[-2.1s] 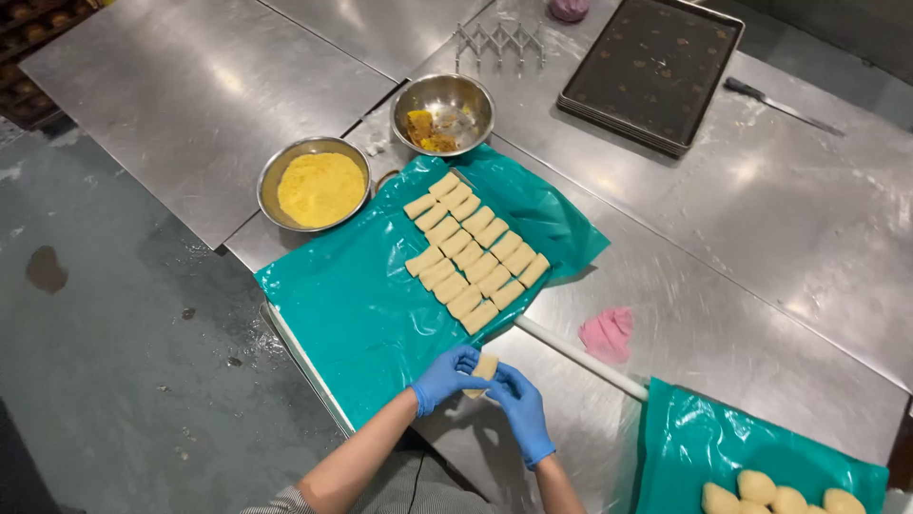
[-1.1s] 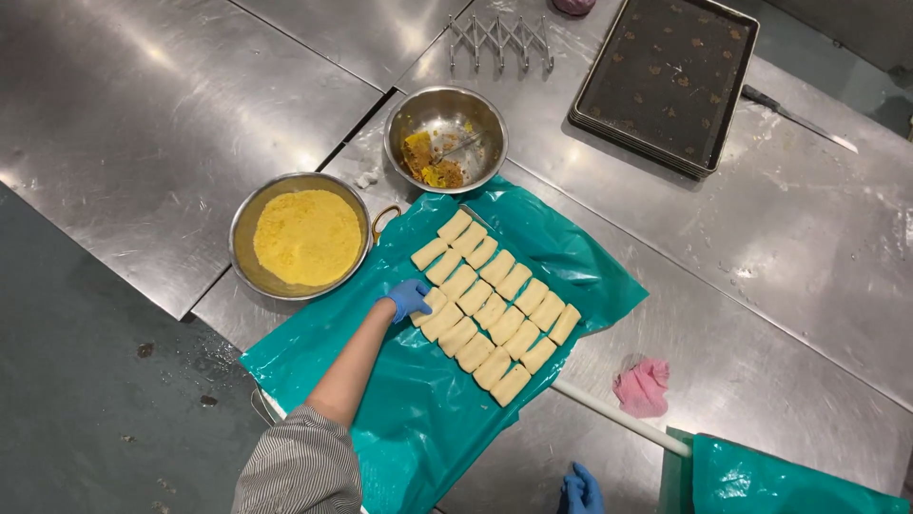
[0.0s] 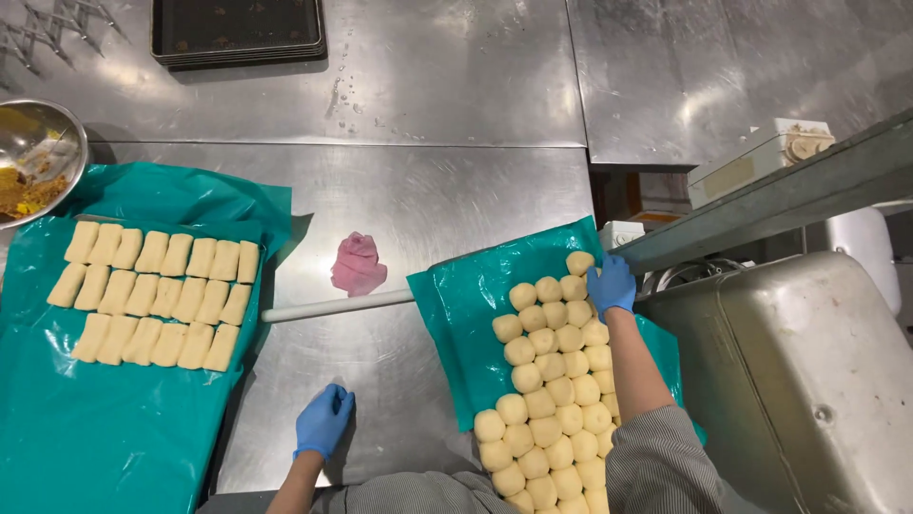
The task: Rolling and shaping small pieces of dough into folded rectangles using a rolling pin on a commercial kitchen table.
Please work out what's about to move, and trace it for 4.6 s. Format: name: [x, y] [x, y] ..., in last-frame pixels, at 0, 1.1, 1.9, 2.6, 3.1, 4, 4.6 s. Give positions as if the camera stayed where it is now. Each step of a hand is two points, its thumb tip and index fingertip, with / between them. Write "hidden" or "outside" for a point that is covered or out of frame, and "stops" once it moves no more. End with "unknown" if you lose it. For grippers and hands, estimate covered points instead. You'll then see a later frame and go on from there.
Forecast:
white rolling pin: [340, 306] [340, 306] [340, 306] [348, 402] [342, 380] [347, 389] [338, 445]
pale dough piece: [522, 296] [392, 376] [332, 403] stops
left hand: [351, 395]/[344, 401] [351, 390]/[359, 376] [320, 400]/[319, 383] [322, 401]/[330, 374] [334, 365]/[322, 330] [337, 343]/[324, 309] [322, 452]/[316, 415]
right hand: [589, 266]/[600, 251] [396, 378]/[399, 355] [378, 371]/[383, 342] [378, 409]/[378, 388] [380, 370]/[394, 336] [389, 347]/[393, 315] [375, 457]/[388, 424]

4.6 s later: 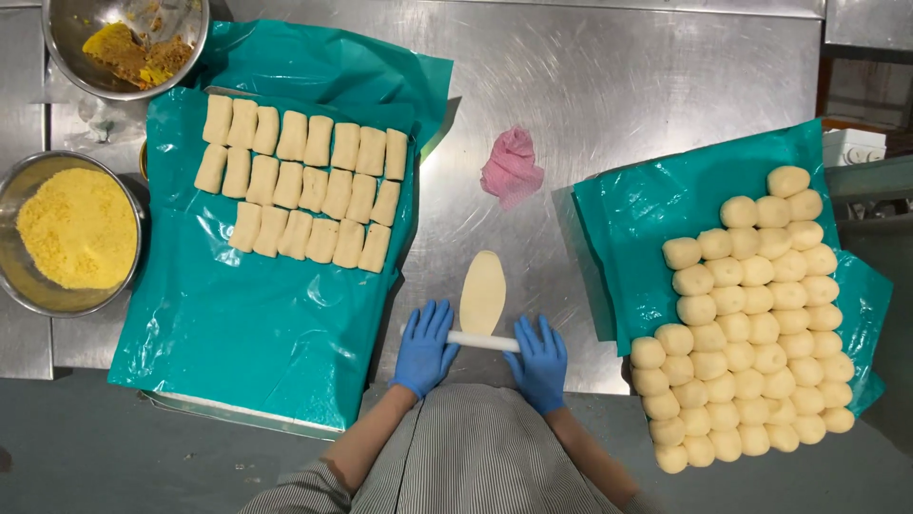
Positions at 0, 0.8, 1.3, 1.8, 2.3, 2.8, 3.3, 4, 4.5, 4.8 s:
white rolling pin: [482, 341] [504, 233] [499, 222] stops
pale dough piece: [482, 296] [482, 296] [484, 317] [484, 323] [485, 327] [483, 317] [488, 309] [485, 316] [484, 304] [483, 307]
left hand: [456, 344]/[449, 310] [481, 222]/[484, 195] [486, 288]/[489, 263] [480, 307]/[483, 285] [482, 357]/[481, 291] [483, 343]/[475, 278] [483, 319]/[466, 263] [484, 325]/[486, 285] [480, 309]/[478, 277] [480, 309]/[476, 269]
right hand: [505, 351]/[518, 324] [526, 234]/[524, 215] [495, 284]/[496, 257] [499, 305]/[494, 285] [488, 341]/[505, 290] [484, 341]/[500, 288] [489, 327]/[509, 276] [488, 320]/[496, 283] [490, 315]/[497, 285] [490, 311]/[499, 275]

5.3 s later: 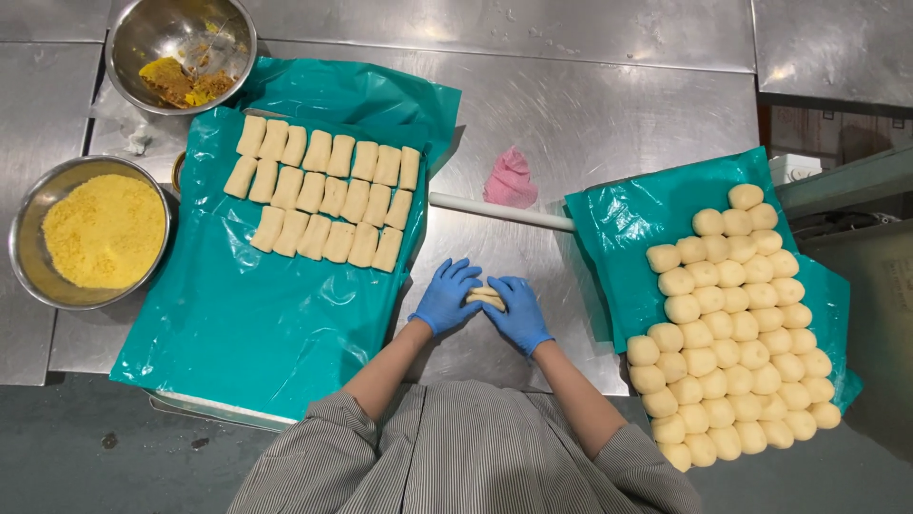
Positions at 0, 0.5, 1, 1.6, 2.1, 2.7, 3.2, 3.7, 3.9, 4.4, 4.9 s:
pale dough piece: [485, 297] [482, 305] [474, 292] [460, 285] [448, 283] [451, 279] [449, 279] [275, 210] [275, 213] [286, 208] [252, 212]
left hand: [481, 305]/[477, 283] [477, 316]/[481, 297] [470, 294]/[478, 286] [456, 275]/[462, 268] [446, 268]/[451, 262] [442, 267]/[450, 258] [447, 279]/[450, 266] [275, 206]/[273, 198] [270, 209]/[276, 211] [278, 208]/[273, 205] [359, 213]/[351, 194]
right hand: [484, 304]/[491, 277] [480, 308]/[483, 304] [481, 306]/[487, 264] [467, 283]/[469, 268] [457, 294]/[464, 252] [456, 281]/[458, 266] [459, 280]/[459, 258] [484, 280]/[479, 262] [492, 286]/[490, 273] [505, 286]/[502, 278] [530, 297]/[526, 281]

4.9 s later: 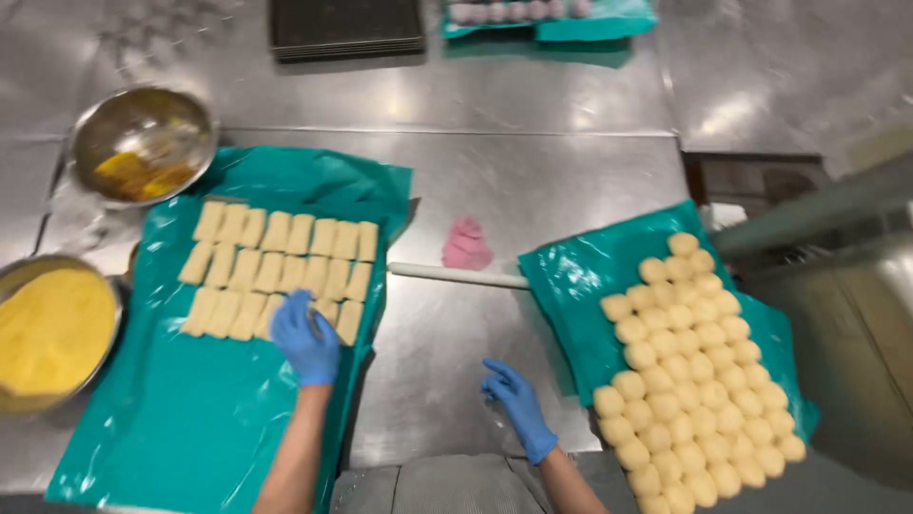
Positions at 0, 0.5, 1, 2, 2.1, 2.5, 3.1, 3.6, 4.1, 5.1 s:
white rolling pin: [458, 276] [458, 276] [458, 276] [458, 276] [458, 276] [458, 276] [462, 285] [472, 343] [472, 390] [472, 352]
pale dough piece: [683, 244] [683, 244] [692, 242] [464, 382] stops
left hand: [316, 310]/[308, 293] [463, 365]/[458, 365] [465, 373]/[461, 369] [458, 384]/[451, 362] [458, 387]/[451, 366] [481, 396]/[479, 369] [488, 380]/[487, 349] [463, 367]/[462, 338] [441, 396]/[432, 361] [441, 301]/[423, 270]
right hand: [496, 378]/[491, 361] [689, 280]/[695, 268] [677, 247]/[693, 242] [476, 387]/[473, 364] [478, 380]/[476, 359] [492, 352]/[490, 337] [491, 305]/[496, 288] [508, 364]/[511, 347] [493, 396]/[493, 369] [508, 307]/[509, 288]

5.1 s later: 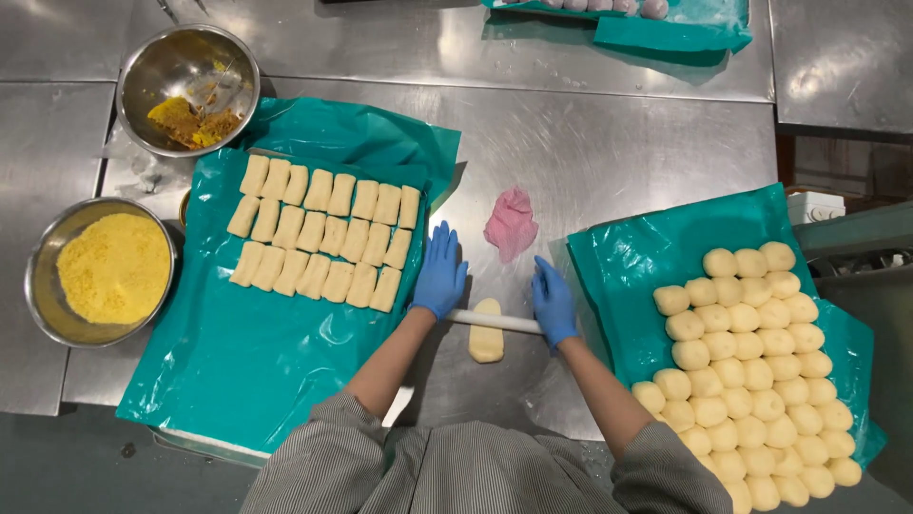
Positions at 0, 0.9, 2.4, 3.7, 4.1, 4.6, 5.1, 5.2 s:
white rolling pin: [492, 320] [480, 407] [488, 407] [487, 270] stops
pale dough piece: [486, 331] [486, 331] [486, 331] [479, 365] [480, 372] [479, 378] [478, 371] [480, 367]
left hand: [466, 266]/[451, 232] [443, 406]/[448, 386] [459, 377]/[445, 341] [484, 327]/[485, 295] [482, 343]/[484, 310] [477, 423]/[477, 350] [477, 380]/[462, 328] [479, 396]/[472, 334]
right hand: [535, 278]/[539, 258] [513, 416]/[514, 397] [499, 401]/[515, 367] [491, 325]/[493, 293] [488, 341]/[492, 308] [480, 412]/[490, 352] [485, 385]/[510, 332] [485, 394]/[506, 332]

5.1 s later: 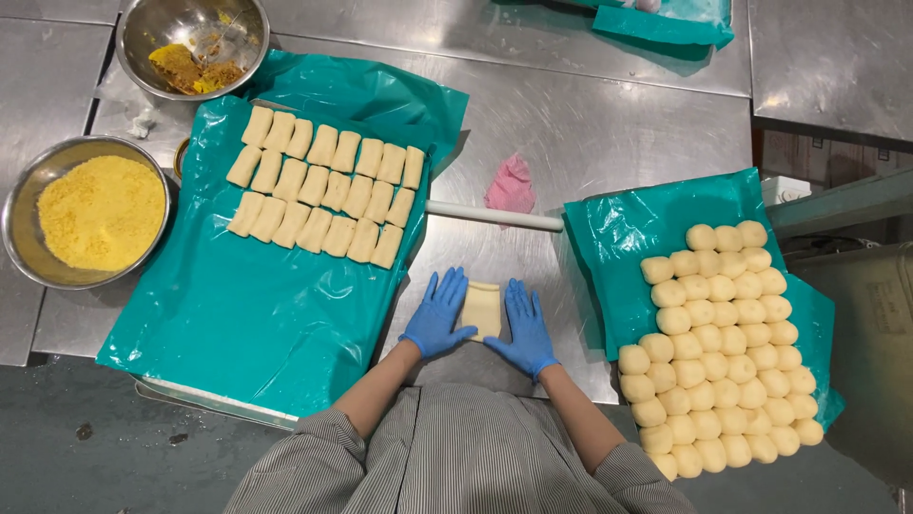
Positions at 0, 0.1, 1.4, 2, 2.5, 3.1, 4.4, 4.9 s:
pale dough piece: [481, 311] [483, 308] [483, 304] [489, 309] [463, 318] [234, 190] [241, 183] [241, 183]
pale dough ball: [656, 268] [656, 268] [656, 268] [656, 268] [656, 268] [656, 268] [656, 268] [672, 247]
left hand: [477, 326]/[464, 274] [478, 340]/[473, 281] [478, 313]/[471, 274] [481, 320]/[478, 310] [471, 318]/[480, 298] [248, 189]/[240, 186] [237, 180]/[213, 185] [488, 312]/[497, 294]
right hand: [483, 332]/[510, 282] [483, 340]/[505, 282] [488, 312]/[498, 275] [486, 316]/[485, 302] [473, 319]/[462, 304] [508, 321]/[509, 297] [505, 327]/[501, 306] [670, 244]/[690, 230]

